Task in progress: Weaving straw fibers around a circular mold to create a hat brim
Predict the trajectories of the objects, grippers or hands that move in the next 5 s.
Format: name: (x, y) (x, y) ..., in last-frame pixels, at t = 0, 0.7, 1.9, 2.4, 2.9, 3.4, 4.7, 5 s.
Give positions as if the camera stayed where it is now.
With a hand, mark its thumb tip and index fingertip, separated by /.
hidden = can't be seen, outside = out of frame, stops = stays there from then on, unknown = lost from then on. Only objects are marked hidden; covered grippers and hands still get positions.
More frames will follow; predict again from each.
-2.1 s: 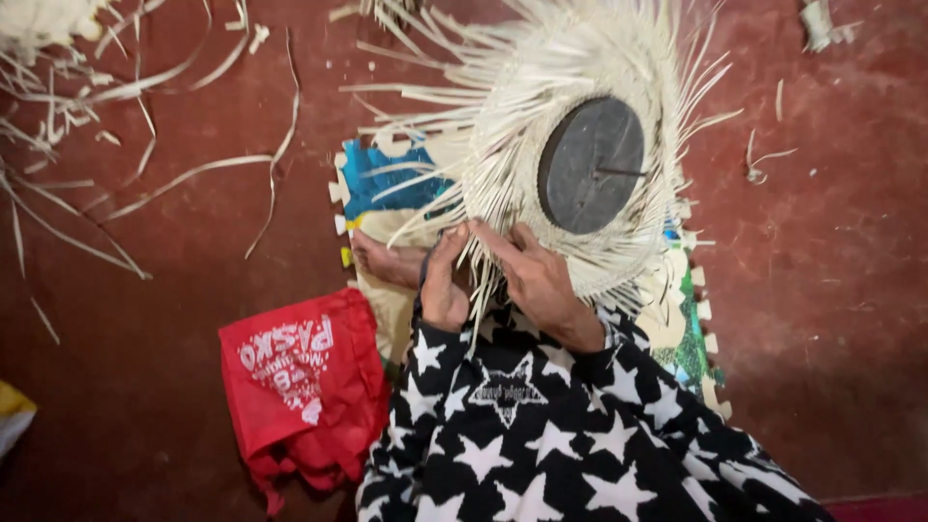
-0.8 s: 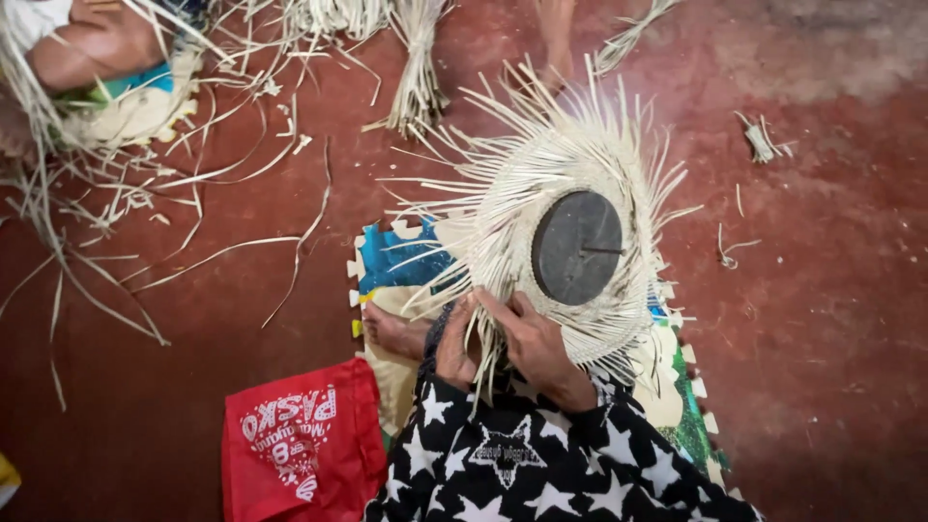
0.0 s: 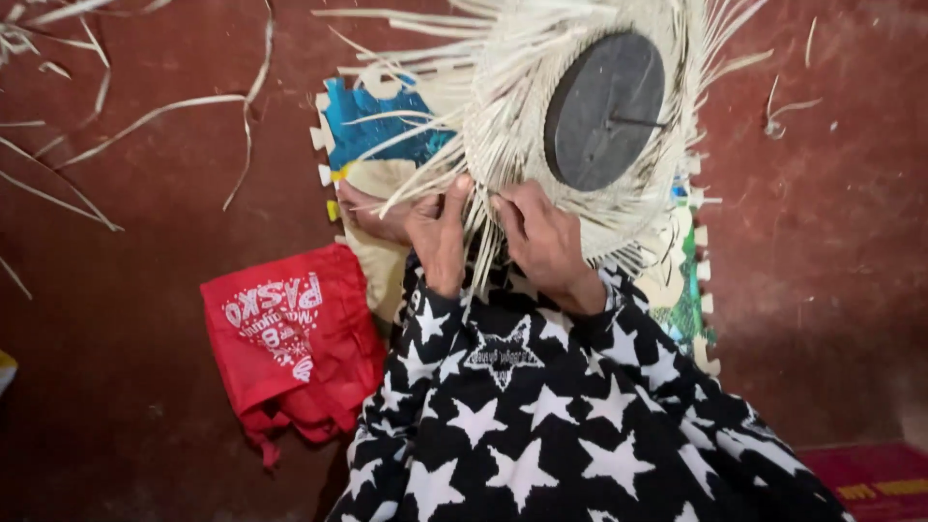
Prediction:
partly woven straw hat on a dark round mold: (587, 104) (571, 120) (565, 122) (564, 124) (561, 124) (565, 130) (571, 142) (576, 141)
left hand: (472, 175)/(473, 206) (485, 198)/(479, 209) (469, 194)/(461, 198) (466, 194)/(458, 197) (461, 192)/(455, 202) (462, 199)/(470, 212) (467, 218)/(464, 213) (477, 214)/(473, 211)
right hand: (494, 205)/(498, 196) (495, 214)/(482, 193) (541, 244)/(505, 204) (556, 259)/(522, 221) (580, 258)/(562, 231) (519, 239)/(481, 221) (526, 229)/(488, 216) (524, 233)/(490, 214)

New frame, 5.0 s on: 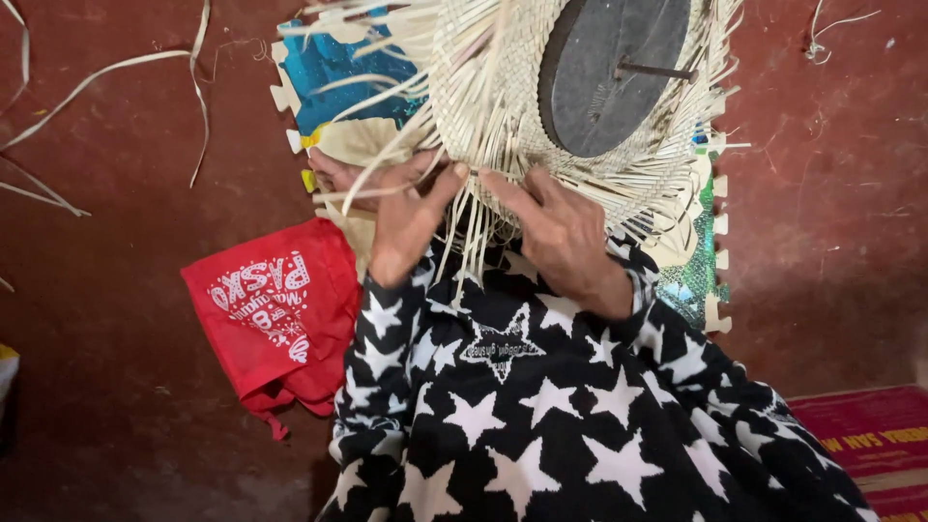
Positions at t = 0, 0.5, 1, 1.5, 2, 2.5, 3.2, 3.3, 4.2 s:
left hand: (465, 167)/(460, 161) (470, 168)/(466, 164) (450, 170)/(453, 159) (454, 174)/(456, 159) (458, 171)/(461, 163) (459, 177)/(464, 179) (441, 190)/(455, 177) (438, 181)/(456, 171) (444, 195)/(446, 187)
right hand: (521, 189)/(480, 168) (526, 181)/(481, 172) (520, 181)/(480, 170) (529, 181)/(477, 163) (520, 178)/(487, 172) (510, 176)/(488, 176) (500, 181)/(490, 173) stops

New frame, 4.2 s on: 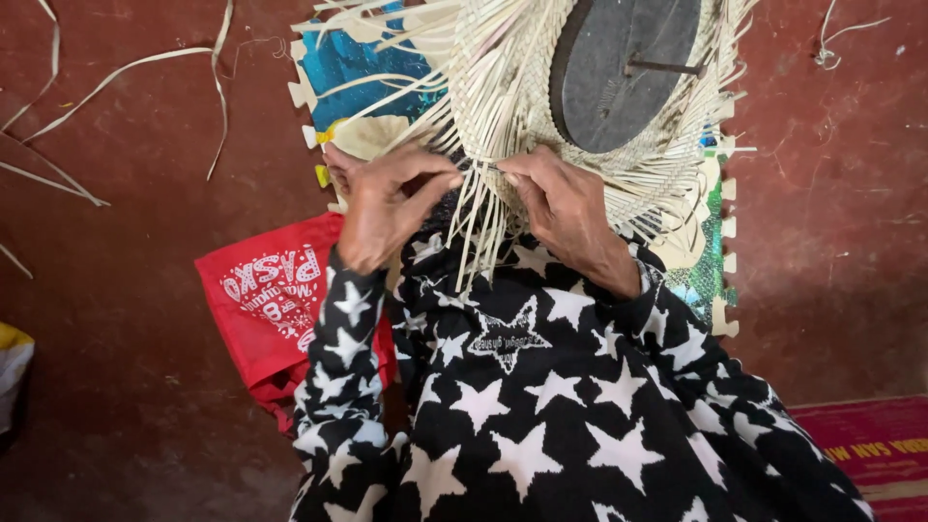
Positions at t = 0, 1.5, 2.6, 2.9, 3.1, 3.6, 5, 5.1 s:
left hand: (459, 184)/(461, 176) (470, 173)/(468, 162) (464, 155)/(466, 154) (472, 158)/(461, 154) (480, 169)/(464, 150) (493, 156)/(480, 159) (474, 146)/(463, 183) (472, 147)/(463, 182)
right hand: (510, 169)/(501, 163) (511, 171)/(499, 161) (511, 171)/(500, 161) (510, 171)/(499, 160) (515, 175)/(493, 160) (528, 180)/(493, 160) (561, 201)/(505, 177) (546, 195)/(491, 174)

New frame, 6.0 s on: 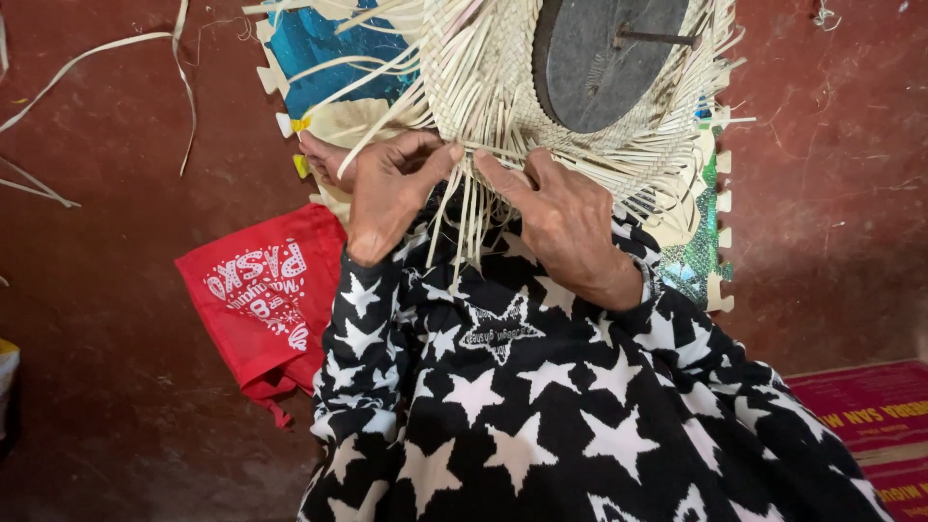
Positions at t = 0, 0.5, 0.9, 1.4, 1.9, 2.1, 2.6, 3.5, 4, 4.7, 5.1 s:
left hand: (457, 148)/(453, 160) (452, 148)/(451, 154) (453, 149)/(454, 160) (464, 156)/(462, 153) (455, 152)/(458, 151) (445, 149)/(452, 146) (450, 157)/(453, 142) (445, 172)/(441, 149) (460, 202)/(464, 194) (453, 167)/(449, 152) (466, 162)/(448, 147)
right hand: (524, 172)/(478, 150) (511, 164)/(468, 146) (520, 168)/(471, 149) (526, 161)/(481, 149) (525, 161)/(481, 146) (524, 160)/(474, 144) (522, 166)/(468, 142) (497, 163)/(479, 154) (494, 158)/(482, 147) (492, 160)/(478, 148) (500, 162)/(478, 151)

